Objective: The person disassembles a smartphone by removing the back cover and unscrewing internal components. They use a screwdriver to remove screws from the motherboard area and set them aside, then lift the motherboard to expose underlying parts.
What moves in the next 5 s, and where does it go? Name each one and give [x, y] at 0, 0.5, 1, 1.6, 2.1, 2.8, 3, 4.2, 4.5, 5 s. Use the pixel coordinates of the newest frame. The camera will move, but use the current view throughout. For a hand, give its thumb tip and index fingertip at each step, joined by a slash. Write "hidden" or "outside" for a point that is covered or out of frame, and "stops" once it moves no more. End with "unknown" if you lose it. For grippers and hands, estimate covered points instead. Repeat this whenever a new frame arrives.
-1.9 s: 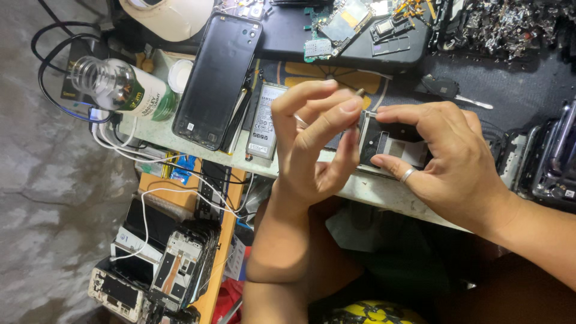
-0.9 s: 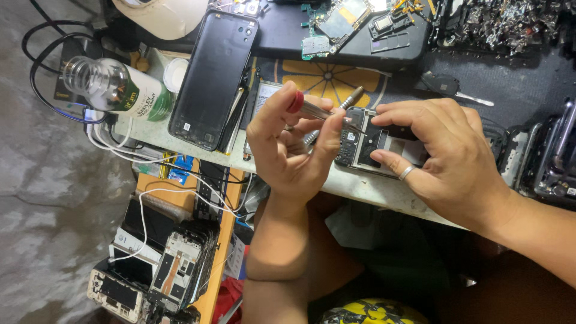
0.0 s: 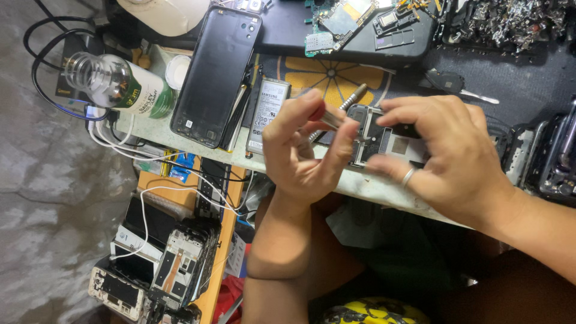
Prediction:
red-capped precision screwdriver: [333, 121] [316, 117] [308, 122] [308, 116] [318, 110] [326, 109] [340, 104] [341, 104] [329, 105] [334, 103]
opened smartphone with exposed internals: [392, 143] [388, 141] [386, 142] [387, 131] stops
left hand: [352, 127]/[308, 95] [331, 114]/[290, 99] [324, 118]/[278, 103] [325, 113]/[281, 99] [334, 107]/[300, 88] [334, 108]/[312, 86] [340, 108]/[330, 79] [357, 105]/[330, 81] [352, 105]/[315, 86] [344, 106]/[323, 85]
right hand: [374, 168]/[387, 124] [368, 172]/[377, 111] [368, 174]/[373, 110] [369, 161]/[375, 94] [368, 160]/[373, 101] [367, 160]/[374, 102] [367, 158]/[372, 107] [366, 157]/[369, 112] stops

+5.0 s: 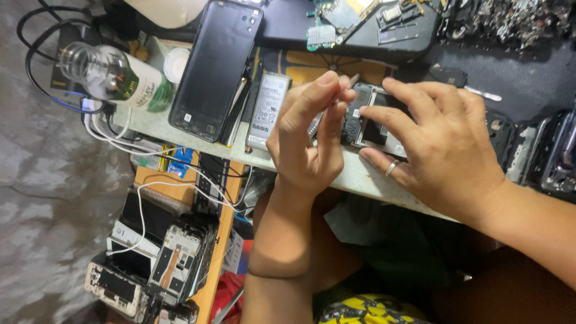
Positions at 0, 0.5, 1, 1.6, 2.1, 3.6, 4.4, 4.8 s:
red-capped precision screwdriver: [337, 98] [336, 101] [331, 100] [339, 105] [337, 101] [334, 111] [347, 108] [316, 99]
left hand: [346, 101]/[325, 80] [338, 96]/[324, 78] [333, 97]/[317, 76] [347, 101]/[333, 84] [351, 103]/[329, 77] [353, 122]/[302, 89] [366, 122]/[323, 83] [337, 108]/[290, 81]
right hand: [367, 152]/[369, 110] [368, 153]/[368, 110] [367, 154]/[367, 109] [367, 152]/[370, 108] [368, 154]/[372, 108] [375, 140]/[381, 121] [375, 143]/[391, 123] [370, 155]/[374, 101]

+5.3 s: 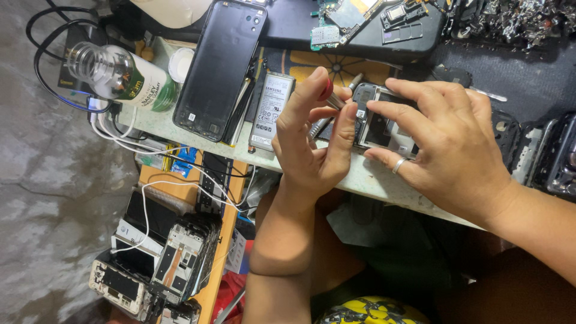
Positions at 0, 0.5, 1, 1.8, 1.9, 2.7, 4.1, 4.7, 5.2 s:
red-capped precision screwdriver: [336, 101] [336, 101] [352, 103] [370, 108] [368, 108] [368, 108] [364, 114] [372, 104] [336, 100]
left hand: [352, 109]/[312, 80] [353, 111]/[314, 82] [360, 110]/[337, 82] [364, 115]/[364, 93] [362, 114]/[359, 90] [370, 114]/[358, 89] [370, 111]/[361, 92] [376, 113]/[366, 89] [352, 113]/[308, 83]

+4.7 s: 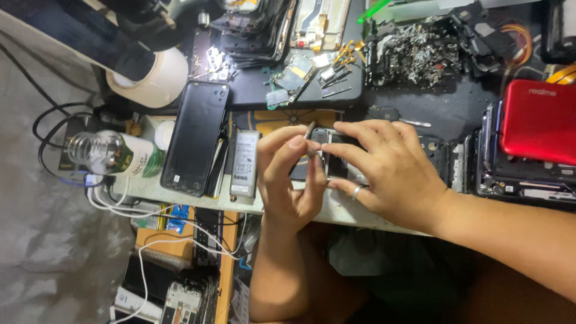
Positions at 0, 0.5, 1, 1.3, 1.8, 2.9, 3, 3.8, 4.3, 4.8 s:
red-capped precision screwdriver: [309, 148] [289, 147] [290, 152] [289, 151] [304, 149] [273, 160] [274, 160] [282, 161] [285, 158] [290, 157]
left hand: [318, 153]/[296, 140] [306, 155]/[262, 139] [310, 158]/[257, 140] [309, 157]/[263, 139] [322, 160]/[279, 135] [290, 163]/[246, 151] [290, 160]/[247, 149] [298, 162]/[261, 151] [299, 160]/[267, 145] [298, 161]/[272, 143]
right hand: [337, 186]/[327, 146] [332, 186]/[327, 147] [336, 170]/[339, 158] [336, 164]/[343, 155] [337, 165]/[339, 155] [336, 183]/[328, 140] stops

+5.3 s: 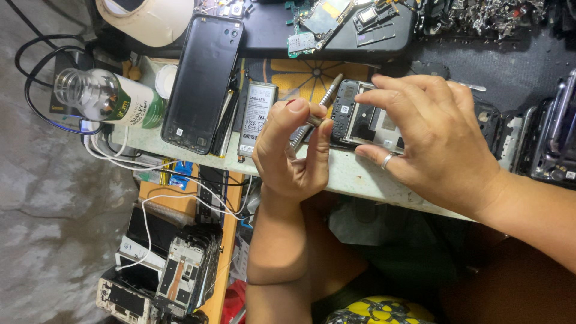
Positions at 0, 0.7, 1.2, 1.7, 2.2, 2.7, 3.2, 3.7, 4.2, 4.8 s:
red-capped precision screwdriver: [313, 120] [310, 114] [311, 116] [311, 116] [312, 115] [312, 114] [312, 116] [301, 116] [289, 124] [296, 119]
left hand: [326, 121]/[298, 101] [323, 123]/[294, 101] [323, 122]/[292, 104] [321, 119]/[292, 102] [317, 114]/[294, 98] [320, 119]/[294, 101] [319, 118]/[293, 102] [314, 118]/[273, 105] [309, 121]/[259, 110] [315, 117]/[274, 107]
right hand: [363, 154]/[365, 97] [363, 153]/[367, 99] [362, 153]/[357, 109] stops

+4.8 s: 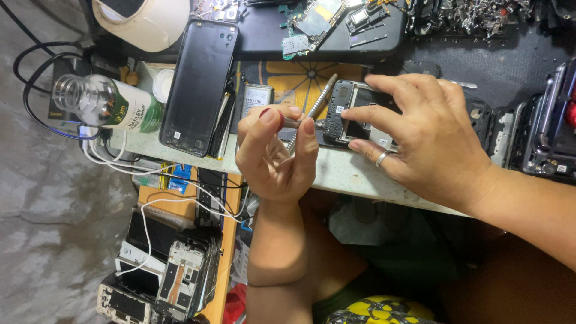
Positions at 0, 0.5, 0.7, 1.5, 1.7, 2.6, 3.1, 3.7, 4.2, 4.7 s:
red-capped precision screwdriver: [290, 122] [295, 122] [301, 124] [307, 126] [312, 122] [301, 124] [303, 131] [316, 133] stops
left hand: [309, 120]/[267, 111] [311, 120]/[274, 114] [311, 120]/[282, 112] [322, 122]/[300, 115] [322, 122]/[302, 112] [312, 127]/[279, 111] [321, 138]/[266, 126] [331, 136]/[285, 123] [327, 130]/[304, 117] [326, 130]/[304, 114]
right hand: [354, 149]/[350, 114] [354, 150]/[350, 115] [354, 150]/[350, 115] [354, 150]/[350, 115] [355, 150]/[351, 115] [354, 149]/[350, 114] [358, 142]/[363, 129] stops

